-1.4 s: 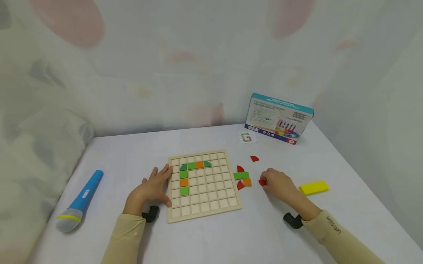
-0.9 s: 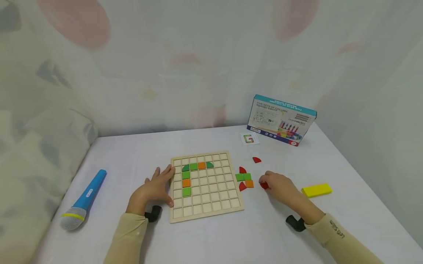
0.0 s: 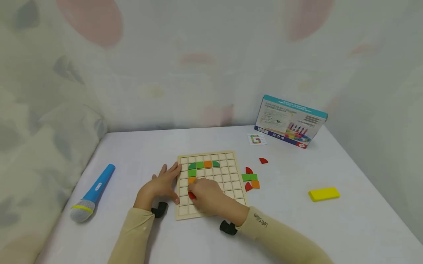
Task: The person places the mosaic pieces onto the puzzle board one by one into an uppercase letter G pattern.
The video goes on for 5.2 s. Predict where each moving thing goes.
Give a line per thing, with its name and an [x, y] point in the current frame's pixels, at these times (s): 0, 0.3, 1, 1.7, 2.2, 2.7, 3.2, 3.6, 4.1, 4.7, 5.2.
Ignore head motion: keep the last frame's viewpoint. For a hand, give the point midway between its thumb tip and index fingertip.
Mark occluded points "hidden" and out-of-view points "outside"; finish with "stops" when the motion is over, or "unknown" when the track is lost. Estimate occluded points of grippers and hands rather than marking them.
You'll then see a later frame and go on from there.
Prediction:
green square tile: [254, 177] [254, 177] [254, 177] [254, 177] [254, 177] [254, 175] [241, 175] [207, 194] [202, 198] stops
right hand: [188, 198] [187, 202] [189, 201] [222, 182] [250, 177] [251, 176] [237, 178] [205, 195] [199, 200] [220, 186] [246, 182]

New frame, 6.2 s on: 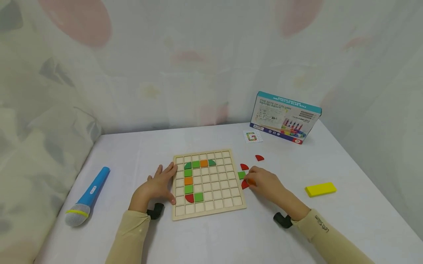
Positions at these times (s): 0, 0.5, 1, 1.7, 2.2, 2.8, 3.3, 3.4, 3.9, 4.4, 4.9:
orange square tile: [251, 181] hidden hidden [254, 181] [216, 191] [207, 195] stops
right hand: [242, 185] [239, 186] [240, 186] [246, 184] [208, 193] [200, 199] [223, 184] [231, 183] [239, 187] [243, 188] [243, 187]

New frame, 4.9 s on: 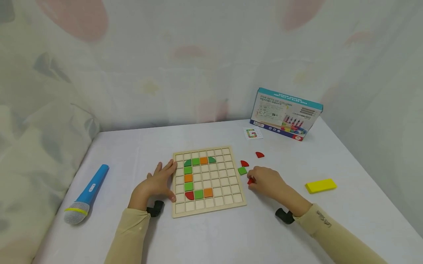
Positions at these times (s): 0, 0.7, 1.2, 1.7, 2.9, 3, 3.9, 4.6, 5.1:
red quarter-circle tile: [251, 181] [250, 179] [218, 189] stops
green square tile: [243, 171] [243, 171] [243, 171] [243, 171] [243, 170] [238, 170] [215, 182] stops
right hand: [244, 185] [243, 184] [214, 191] [210, 194] [237, 172] [232, 172] [209, 185] [229, 170] [237, 166]

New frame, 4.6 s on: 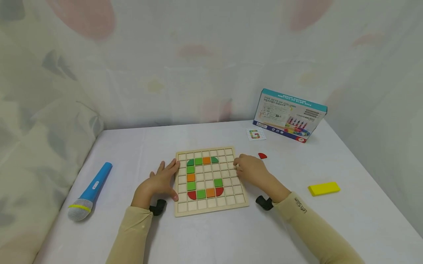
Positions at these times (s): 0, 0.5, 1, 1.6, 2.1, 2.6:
red quarter-circle tile: [247, 165] [246, 165] [238, 164] [217, 172] [216, 174] [217, 175]
right hand: [231, 170] [240, 167] [231, 167] [209, 176] [209, 175] [246, 155]

